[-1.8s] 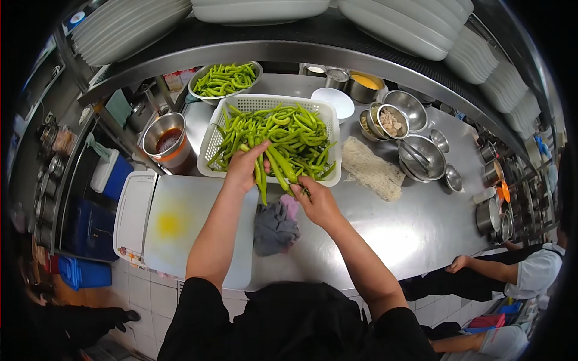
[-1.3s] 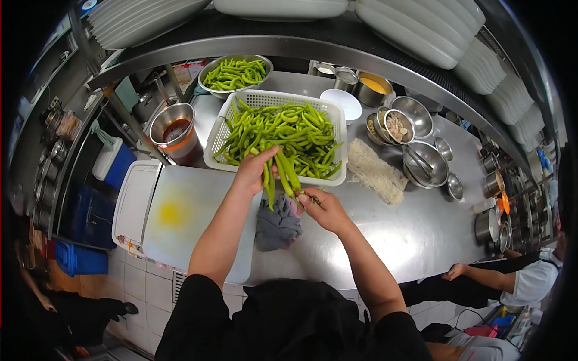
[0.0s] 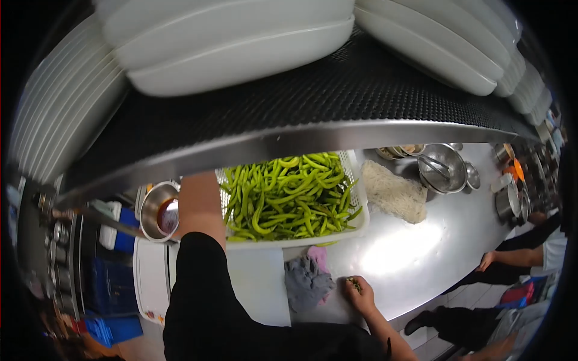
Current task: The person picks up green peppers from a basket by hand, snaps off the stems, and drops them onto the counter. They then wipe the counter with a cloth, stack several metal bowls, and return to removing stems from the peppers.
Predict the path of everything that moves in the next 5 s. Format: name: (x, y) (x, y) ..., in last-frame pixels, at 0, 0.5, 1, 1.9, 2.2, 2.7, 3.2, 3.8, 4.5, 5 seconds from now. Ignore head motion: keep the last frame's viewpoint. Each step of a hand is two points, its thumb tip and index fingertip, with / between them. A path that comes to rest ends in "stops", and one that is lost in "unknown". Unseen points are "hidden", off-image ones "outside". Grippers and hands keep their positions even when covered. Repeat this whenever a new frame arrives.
handful of pepper stems: (356, 284) (356, 282) (359, 281) (376, 279) (374, 275) (369, 253) (362, 232) (354, 257) (340, 277) (353, 279)
bunch of green peppers: hidden hidden hidden hidden hidden hidden (297, 248) (321, 278) (313, 265) (302, 275)
left hand: (200, 109)/(203, 107) (179, 105)/(183, 103) (293, 206)/(302, 182) (281, 196)/(283, 180) (267, 187)/(265, 176) (260, 187)/(257, 173) (304, 250)/(308, 237) (334, 267)/(332, 256) (316, 250)/(315, 239) (286, 250)/(297, 240)
right hand: (348, 281)/(348, 280) (349, 280)/(349, 279) (352, 282)/(350, 277) (370, 282)/(367, 278) (368, 277)/(367, 273) (354, 255)/(349, 249) (347, 230)/(347, 229) (339, 260)/(344, 253) (327, 282)/(325, 283) (341, 284)/(333, 279)

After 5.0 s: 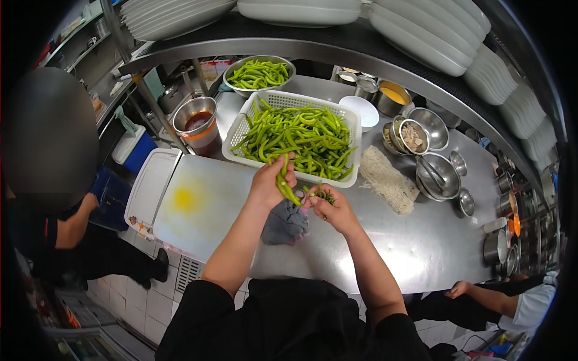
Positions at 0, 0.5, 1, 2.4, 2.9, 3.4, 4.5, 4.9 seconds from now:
handful of pepper stems: (324, 198) (309, 198) (318, 212) (346, 213) (348, 174) (314, 202) (324, 200) (326, 202)
bunch of green peppers: (284, 182) (281, 185) (292, 195) hidden hidden hidden hidden hidden
bunch of green peppers: hidden hidden hidden hidden (302, 144) (275, 205) hidden hidden
left hand: (281, 153)/(291, 152) (275, 152)/(289, 154) (277, 157)/(297, 164) (297, 135)/(286, 131) (307, 149)/(307, 134) (283, 209)/(289, 198) (279, 155)/(282, 142) (279, 156)/(286, 145)
right hand: (313, 196)/(308, 191) (298, 198)/(299, 198) (311, 207)/(310, 209) (341, 207)/(338, 204) (338, 166)/(334, 166) (302, 199)/(299, 200) (312, 198)/(314, 199) (316, 194)/(315, 197)

